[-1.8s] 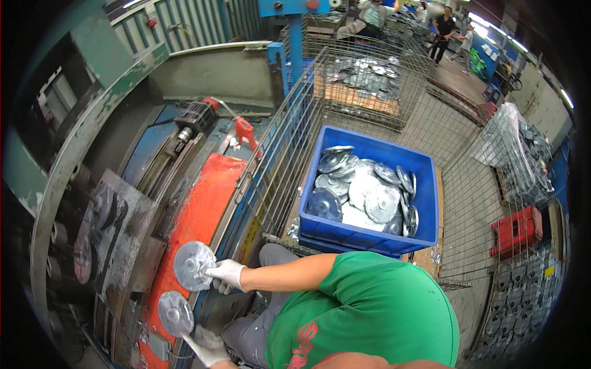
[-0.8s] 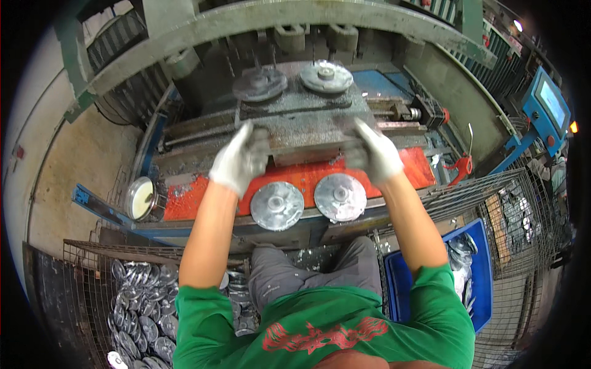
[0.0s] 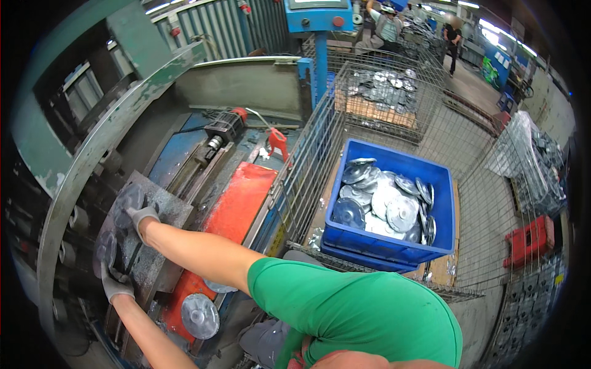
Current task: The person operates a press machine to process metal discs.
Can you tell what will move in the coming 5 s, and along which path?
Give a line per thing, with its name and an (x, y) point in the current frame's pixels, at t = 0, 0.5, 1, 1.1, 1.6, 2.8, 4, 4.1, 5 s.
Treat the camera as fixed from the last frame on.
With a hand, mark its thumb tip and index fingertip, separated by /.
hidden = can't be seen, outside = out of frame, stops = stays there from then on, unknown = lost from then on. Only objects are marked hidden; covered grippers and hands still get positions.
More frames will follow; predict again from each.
silver metal disc: (199, 315) (199, 315) (199, 315) (199, 315) (199, 315) (120, 287) (109, 274) (107, 243) (108, 251)
silver metal disc: (221, 283) (221, 283) (221, 283) (221, 283) (221, 283) (148, 213) (129, 218) (134, 196) (134, 200)
silver metal disc: (105, 253) (108, 253) (154, 265) (208, 259) (386, 177) hidden hidden hidden hidden
silver metal disc: (128, 205) (128, 204) (167, 228) (207, 225) (404, 174) hidden hidden hidden hidden
left hand: (101, 258)/(105, 258) (103, 259)/(109, 266) (151, 272)/(160, 274) (195, 264)/(205, 267) (241, 304)/(257, 303) (130, 296)/(136, 293) (125, 282)/(116, 260) (112, 252)/(107, 249) (199, 345)/(182, 344)
right hand: (127, 204)/(140, 211) (123, 200)/(134, 207) (179, 225)/(174, 230) (228, 222)/(214, 230) (397, 179)/(388, 180) (161, 209)/(165, 211) (132, 221)/(131, 215) (143, 185)/(150, 181) (247, 293)/(265, 301)

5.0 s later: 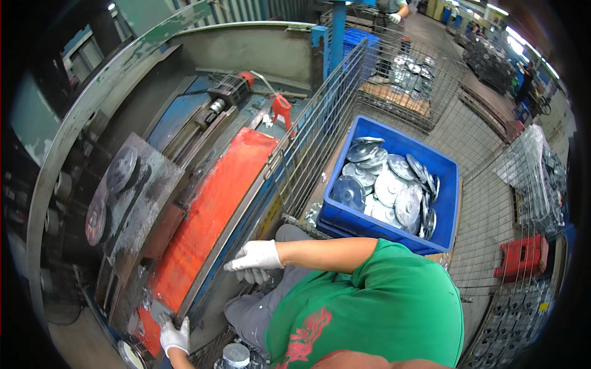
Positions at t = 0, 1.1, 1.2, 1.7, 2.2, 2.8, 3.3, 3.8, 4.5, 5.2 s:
silver metal disc: (96, 221) (96, 221) (96, 221) (96, 221) (96, 221) (96, 221) (96, 221) (95, 220) (117, 243) (132, 275)
silver metal disc: (122, 169) (122, 169) (122, 169) (122, 169) (122, 169) (122, 169) (122, 169) (123, 168) (113, 179) (123, 186)
silver metal disc: hidden outside outside outside outside (158, 277) (181, 288) stops
silver metal disc: hidden hidden hidden hidden outside (198, 234) (211, 236) stops
left hand: (182, 318)/(165, 316) outside outside outside outside (167, 290)/(156, 286) (201, 313)/(178, 309) (97, 228)/(105, 231) (111, 252)/(115, 252) (138, 289)/(140, 285)
right hand: (228, 270)/(246, 279) (239, 306)/(249, 303) (244, 301)/(252, 298) (244, 306)/(252, 300) (236, 368)/(225, 353) (219, 229)/(210, 222) (245, 223)/(233, 212) (131, 168)/(133, 175) (111, 178)/(137, 180) (136, 181)/(137, 183)

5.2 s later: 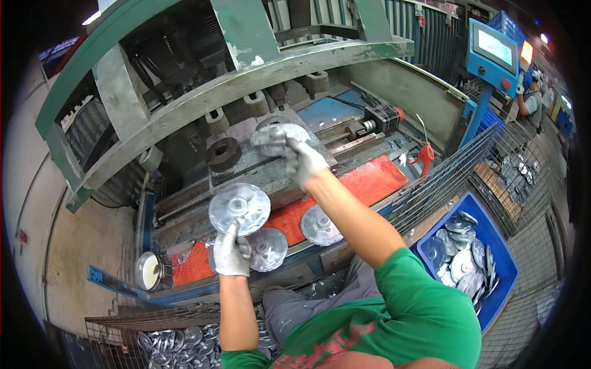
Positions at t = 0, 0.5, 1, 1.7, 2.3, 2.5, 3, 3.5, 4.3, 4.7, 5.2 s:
silver metal disc: (239, 208) (400, 249) (478, 277) hidden hidden hidden hidden hidden hidden hidden hidden
silver metal disc: (280, 138) (415, 229) (483, 267) hidden hidden hidden hidden hidden hidden hidden hidden
silver metal disc: (265, 249) (265, 249) (265, 249) (265, 246) (250, 241) (248, 237) (243, 247) (250, 253) (265, 255) stops
silver metal disc: (322, 224) (322, 224) (322, 224) (319, 227) (324, 190) (293, 136) (274, 123) stops
left hand: (234, 223)/(234, 221) (365, 267)/(360, 264) (288, 274)/(295, 282) (267, 258)/(273, 261) (245, 260)/(252, 258) (244, 256)/(252, 254) (240, 264)/(246, 259) (252, 266)/(259, 268) (271, 267)/(279, 271) stops
right hand: (292, 142)/(290, 144) (421, 244)/(412, 241) (481, 272)/(473, 276) (334, 232)/(331, 238) (347, 196)/(339, 200) (309, 133)/(307, 140) (282, 121)/(284, 129) (285, 120)/(285, 127) (291, 117)/(289, 125) (287, 113)/(284, 120) (292, 117)/(289, 125)

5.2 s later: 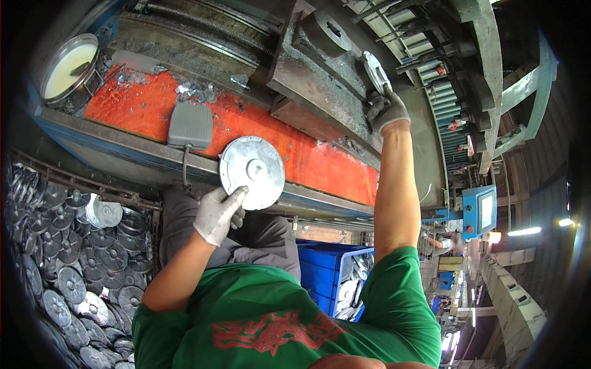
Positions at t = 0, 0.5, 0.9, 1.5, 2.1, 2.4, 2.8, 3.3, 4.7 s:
silver metal disc: (251, 173) (251, 171) (302, 109) (324, 23) (321, 29) (337, 33) stops
left hand: (244, 189)/(244, 199) (241, 188)/(243, 196) (282, 123)/(273, 132) (323, 21)/(319, 27) (318, 28)/(316, 37) (292, 58)/(246, 62) (222, 164)/(204, 137) unknown
right hand: (386, 87)/(378, 88) (383, 86)/(375, 87) (392, 101)/(381, 106) (365, 74)/(360, 75) (366, 75)/(360, 76) (403, 124)/(382, 120) (338, 204)/(323, 223) (263, 214)/(262, 224) (205, 244)/(219, 233)

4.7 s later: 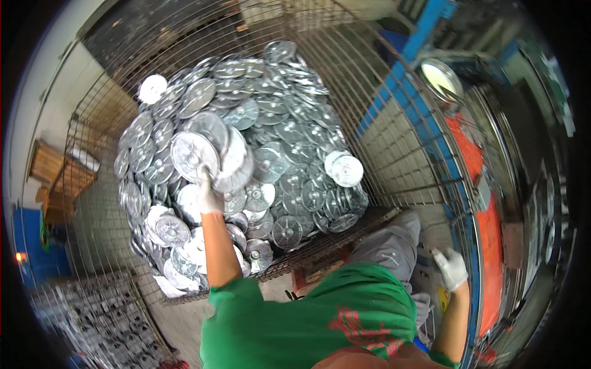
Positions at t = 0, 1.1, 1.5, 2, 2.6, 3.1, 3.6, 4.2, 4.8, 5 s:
silver metal disc: (546, 190) (546, 190) (546, 190) (546, 190) (546, 190) (546, 184) (528, 277) outside hidden hidden
silver metal disc: (548, 233) (548, 233) (548, 233) (548, 233) (548, 233) (550, 229) (537, 294) outside hidden hidden
silver metal disc: (226, 152) (489, 249) (508, 228) (487, 234) stops
silver metal disc: (235, 171) (482, 254) (491, 265) stops
silver metal disc: (209, 135) (505, 276) (507, 298) (495, 289) (493, 294) (493, 294) (493, 294) (493, 294) (492, 297) (495, 291)
silver metal disc: (195, 157) (504, 265) (508, 295) (497, 287) (516, 291) stops
left hand: (212, 176)/(204, 166) (481, 238)/(484, 218) (497, 227)/(516, 222) (466, 242)/(479, 238) (541, 187)/(535, 192) (545, 185)/(537, 185) (527, 271)/(522, 268) (476, 300)/(460, 300) (473, 227)/(466, 233) (471, 229)/(466, 229)
right hand: (434, 250)/(437, 254) (500, 276)/(497, 278) (494, 304)/(501, 305) (474, 302)/(477, 304) (533, 273)/(530, 271) (549, 229)/(548, 230) (523, 304)/(521, 294) outside (480, 308)/(473, 307) (482, 305)/(476, 303)

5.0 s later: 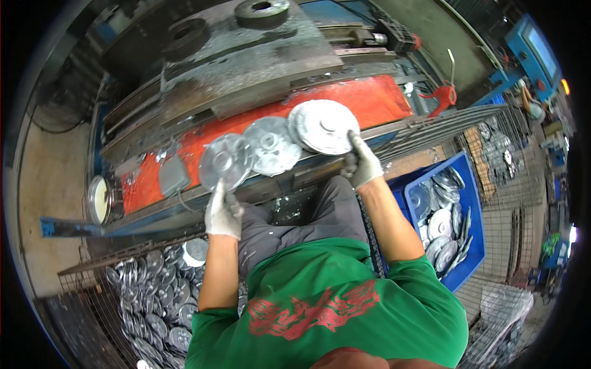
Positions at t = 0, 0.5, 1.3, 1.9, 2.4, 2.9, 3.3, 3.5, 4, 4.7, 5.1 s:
silver metal disc: (226, 162) (216, 167) (199, 20) (192, 30) (185, 35) stops
silver metal disc: (272, 146) (272, 146) (272, 146) (272, 146) (272, 146) (274, 146) (256, 158) (223, 170) stops
silver metal disc: (328, 126) (339, 119) (281, 5) (273, 7) (266, 6) stops
silver metal disc: (302, 126) (302, 126) (302, 126) (302, 126) (302, 126) (325, 129) (321, 138) (312, 136) (319, 129) (309, 138) (309, 138)
left hand: (221, 183)/(225, 182) (218, 182)/(224, 180) (192, 29)/(198, 36) (189, 38)/(192, 44) (200, 192)/(180, 174) (262, 162)/(278, 176) (257, 167)/(265, 169) (233, 177)/(245, 178) (237, 169)/(249, 174) (243, 210)/(258, 214) (185, 76)/(207, 81)
right hand: (355, 134)/(350, 142) (355, 134)/(352, 139) (289, 8)/(287, 18) (286, 13)/(285, 21) (385, 119)/(381, 143) (341, 135)/(338, 150) (339, 152)/(330, 147) (330, 146)/(323, 143) (339, 143)/(332, 145) (336, 167)/(327, 179) (313, 46)/(290, 60)

